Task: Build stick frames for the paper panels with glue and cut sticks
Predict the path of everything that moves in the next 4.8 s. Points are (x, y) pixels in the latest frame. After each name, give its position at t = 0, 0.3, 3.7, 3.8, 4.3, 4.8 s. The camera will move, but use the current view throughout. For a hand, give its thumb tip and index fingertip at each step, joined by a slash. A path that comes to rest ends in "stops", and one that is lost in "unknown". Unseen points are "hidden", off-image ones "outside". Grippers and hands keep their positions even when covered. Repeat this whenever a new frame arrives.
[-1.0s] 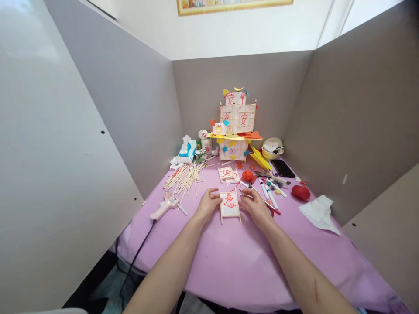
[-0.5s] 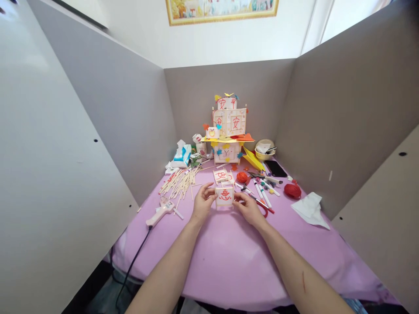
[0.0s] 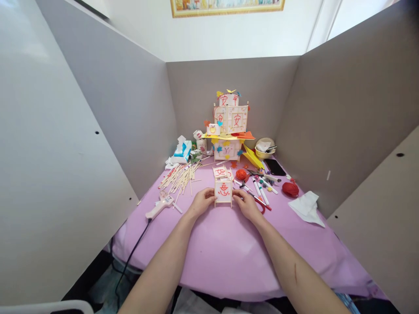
stick-framed paper panel with red 意 character: (223, 190) (225, 191) (224, 204) stops

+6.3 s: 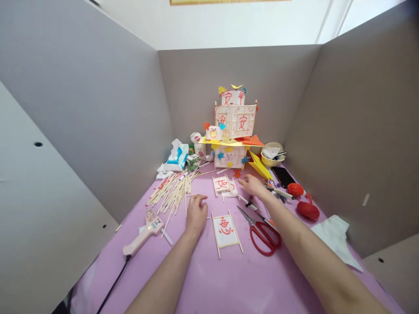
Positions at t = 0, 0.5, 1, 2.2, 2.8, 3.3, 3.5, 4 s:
stick-framed paper panel with red 安 character: (222, 183) (223, 182) (216, 192) (221, 190) (240, 183) (239, 191) stops
stick-framed paper panel with red circled lines: hidden hidden hidden (206, 198) (207, 195) (211, 196) (214, 200) (218, 200)
left hand: (203, 205)/(208, 199) (203, 205)/(207, 198) (208, 197)/(213, 194) (203, 198)/(200, 196) (200, 197)/(197, 196) (204, 198)/(202, 194) (207, 199)/(207, 193) (213, 204)/(211, 199)
right hand: (240, 180)/(244, 179) (223, 182)/(227, 176) (217, 193)/(225, 178) (224, 192)/(225, 194) (241, 186)/(239, 186) (230, 192)/(227, 189) (223, 205)/(219, 202) (225, 206)/(221, 203)

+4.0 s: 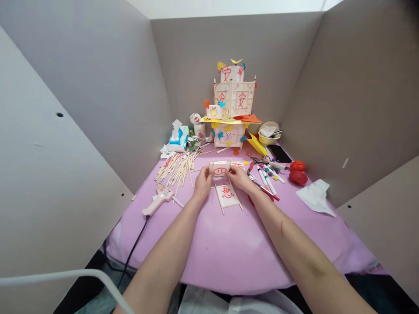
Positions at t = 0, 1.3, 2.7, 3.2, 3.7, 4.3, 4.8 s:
stick-framed paper panel with red 意 character: (228, 194) (226, 196) (222, 189) (222, 188) (223, 188) stops
stick-framed paper panel with red circled lines: (219, 170) (205, 185) (216, 190) (216, 189) (218, 188) stops
left hand: (215, 173)/(213, 169) (204, 180)/(204, 178) (215, 187)/(215, 183) (215, 187)/(218, 181) (215, 187)/(220, 181) (214, 188)/(219, 184) (214, 190)/(217, 187)
right hand: (225, 174)/(222, 172) (237, 197)/(234, 195) (228, 201)/(222, 198) (226, 202)/(221, 198) (225, 201)/(223, 193) (224, 203)/(223, 197) (224, 203)/(222, 197)

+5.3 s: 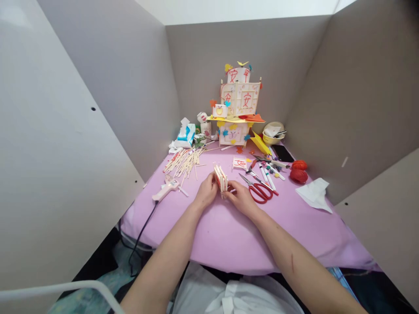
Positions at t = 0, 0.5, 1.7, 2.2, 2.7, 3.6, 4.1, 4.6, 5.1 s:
stick-framed paper panel with red 安 character: (240, 163) (240, 163) (236, 152) (231, 176) (228, 177) (229, 177) (227, 179) (227, 180) (230, 180)
left hand: (216, 183)/(220, 174) (228, 193)/(221, 171) (229, 190)/(221, 174) (232, 190)/(225, 173) (233, 193)/(227, 173) (233, 195)/(227, 169) (230, 197)/(233, 180) (235, 198)/(238, 179) (231, 196)/(230, 176)
right hand: (224, 193)/(222, 185) (227, 193)/(222, 185) (231, 155)/(239, 141) (230, 191)/(236, 159) (228, 193)/(227, 163) (226, 192)/(227, 164) (218, 189)/(234, 164) (223, 187)/(236, 164) (227, 185)/(234, 165)

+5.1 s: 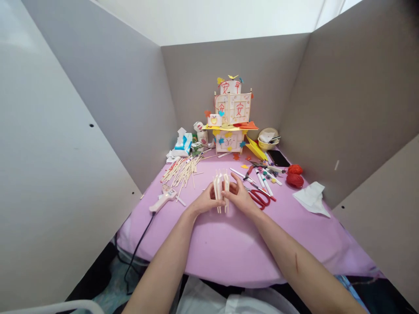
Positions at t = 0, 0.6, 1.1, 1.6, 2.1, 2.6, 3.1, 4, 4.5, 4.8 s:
stick-framed paper panel with red 意 character: (219, 189) (213, 184) (215, 183) (220, 181) (225, 179) (224, 182) (226, 180) (228, 184) (228, 183) (227, 181)
stick-framed paper panel with red 安 character: (227, 188) (225, 162) (229, 167) stops
stick-framed paper panel with red circled lines: (216, 190) (207, 187) (211, 186) (216, 187) (221, 187) (221, 188) (223, 185) (214, 186) (210, 183) (215, 185)
left hand: (227, 204)/(226, 183) (214, 191)/(218, 177) (226, 195)/(210, 173) (224, 199)/(211, 177) (151, 220)/(155, 206) (157, 216)/(159, 205) (193, 201)/(187, 186) (208, 185)/(209, 184) (206, 183)/(207, 183) (210, 184)/(210, 183)
right hand: (223, 193)/(230, 173) (223, 170)/(230, 156) (216, 178)/(218, 166) (218, 189)/(215, 189) (225, 188)/(222, 188) (226, 188)/(222, 188) (229, 185)/(225, 184) (233, 184)/(230, 181) (235, 183)/(233, 179) (231, 179)/(231, 172)

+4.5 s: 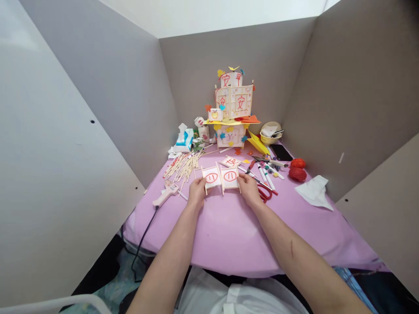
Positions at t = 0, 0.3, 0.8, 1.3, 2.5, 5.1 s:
stick-framed paper panel with red circled lines: (211, 178) (217, 180) (235, 187) (233, 197) (230, 196) (229, 196)
left hand: (207, 178)/(208, 178) (211, 179)/(212, 178) (215, 182)/(216, 181) (218, 176)/(215, 168) (207, 184)/(207, 184) (187, 158)/(184, 157)
right hand: (237, 177)/(234, 174) (232, 174)/(232, 167) (239, 181)/(238, 183) (238, 191)/(238, 193) (235, 191)/(236, 188) (237, 191)/(236, 189)

